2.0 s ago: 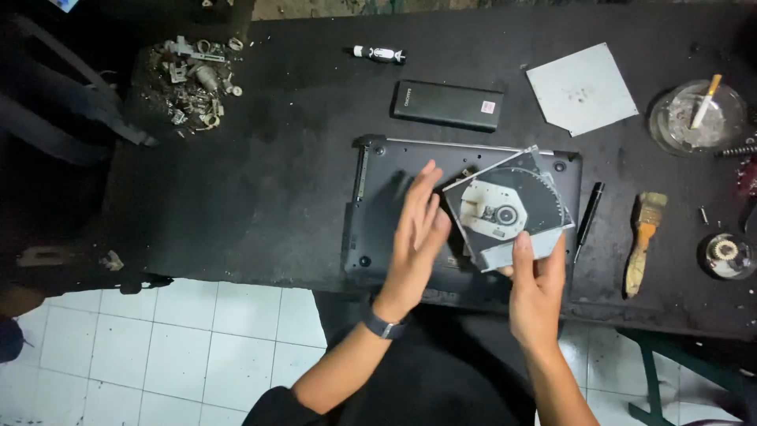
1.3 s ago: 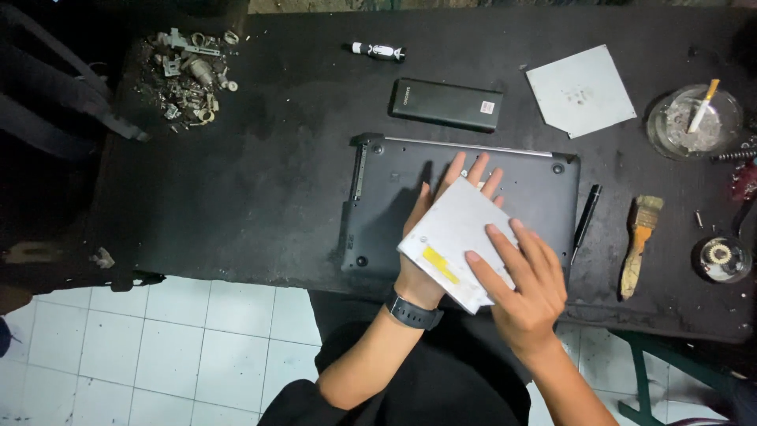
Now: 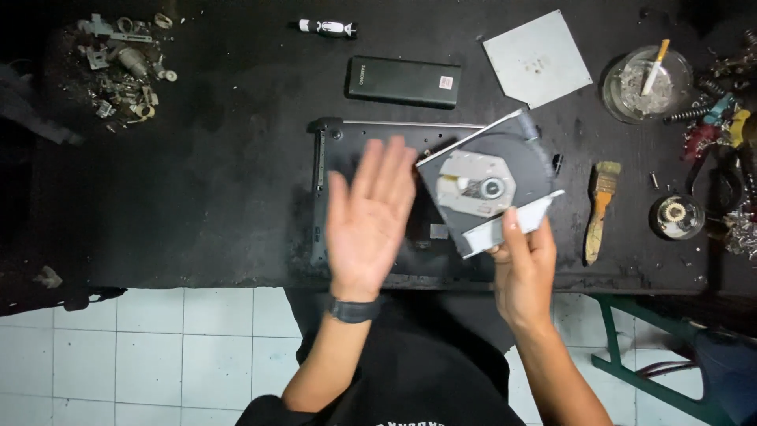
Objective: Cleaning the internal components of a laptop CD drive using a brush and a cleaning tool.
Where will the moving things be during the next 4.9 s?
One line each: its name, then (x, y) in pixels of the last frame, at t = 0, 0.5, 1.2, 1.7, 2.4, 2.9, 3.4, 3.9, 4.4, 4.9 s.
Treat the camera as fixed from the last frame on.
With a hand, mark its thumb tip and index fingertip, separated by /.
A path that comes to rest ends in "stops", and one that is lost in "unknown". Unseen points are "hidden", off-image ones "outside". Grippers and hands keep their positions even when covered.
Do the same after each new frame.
laptop CD drive: (490, 185) (414, 211) (414, 217) (416, 217) (400, 203) stops
left hand: (332, 173)/(373, 140) (250, 183)/(283, 139) (260, 178)/(299, 139) (307, 183)/(353, 151) (343, 193)/(405, 159) (346, 193)/(406, 160) (362, 197)/(415, 163) (434, 239)/(436, 216) (432, 241)/(429, 232) (429, 230)/(417, 223)
right hand: (513, 212)/(508, 194) (433, 242)/(432, 217) (434, 250)/(469, 203) (419, 286)/(441, 219) (412, 280)/(408, 237) (403, 269)/(398, 241) (403, 247)/(402, 239) (444, 226)/(436, 229) (438, 235)/(430, 240) (441, 246)/(428, 228)

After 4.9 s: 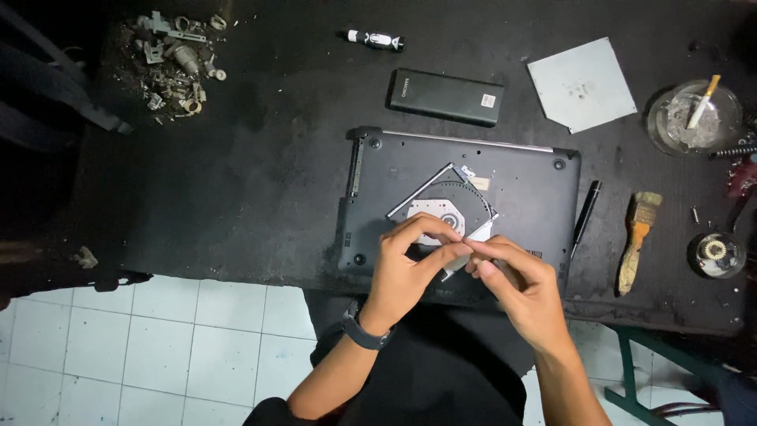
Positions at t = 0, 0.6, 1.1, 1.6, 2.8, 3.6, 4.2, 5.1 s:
left hand: (470, 246)/(459, 238) (463, 243)/(467, 241) (467, 248)/(471, 247) (461, 240)/(471, 242) (473, 266)/(461, 242) (461, 285)/(440, 270) (435, 248)/(430, 225) (431, 252)/(427, 235)
right hand: (477, 263)/(466, 244) (492, 263)/(489, 238) (488, 265)/(486, 246) (484, 261)/(481, 244) (462, 272)/(460, 270) (448, 290)/(448, 290) (451, 227)/(451, 220) (441, 225)/(438, 220)

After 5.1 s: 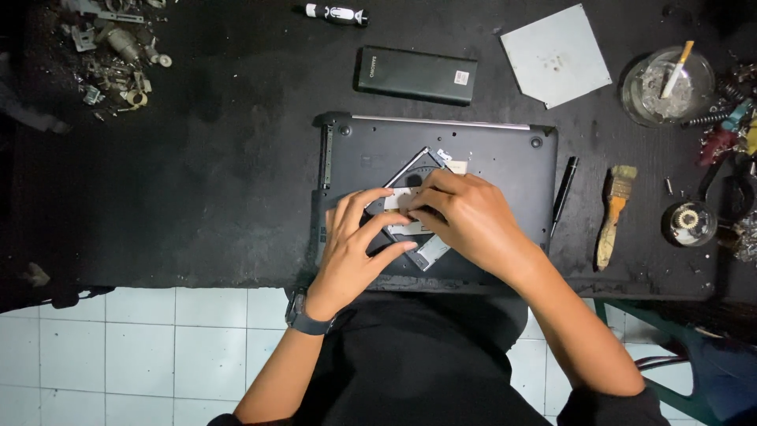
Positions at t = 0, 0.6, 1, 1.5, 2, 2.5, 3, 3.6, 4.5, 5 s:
wooden-handled paintbrush: (614, 215) (614, 215) (614, 215) (617, 208) (614, 197) (608, 197) stops
black pen-like cleaning tool: (565, 194) (565, 194) (565, 194) (565, 194) (565, 194) (573, 185) (614, 169) (472, 218) (472, 219) (466, 223)
left hand: (412, 243)/(407, 226) (412, 243)/(408, 226) (412, 242)/(406, 205) (409, 241)/(410, 220) stops
right hand: (421, 214)/(418, 208) (456, 201)/(453, 196) (610, 197)/(645, 217) (606, 199)/(634, 215) (624, 187)/(615, 203) (570, 196)/(582, 208) (607, 183)/(611, 188) (441, 218)/(447, 213) (440, 218)/(446, 213) (434, 219)/(441, 213)

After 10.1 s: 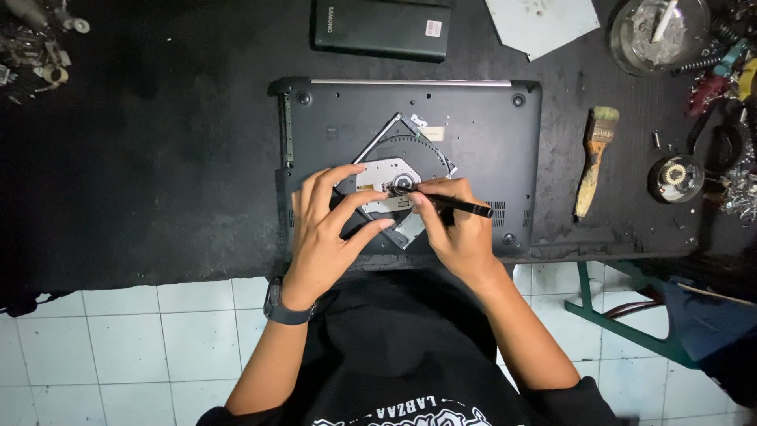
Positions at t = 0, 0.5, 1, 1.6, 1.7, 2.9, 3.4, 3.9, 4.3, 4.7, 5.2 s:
black pen-like cleaning tool: (446, 201) (445, 201) (445, 201) (440, 207) (441, 208) (434, 224) stops
right hand: (415, 192)/(421, 188) (415, 193)/(420, 188) (412, 193)/(418, 189) (410, 193)/(416, 190) (410, 195)/(419, 191) (407, 204)/(411, 202) (408, 205)/(412, 201) stops

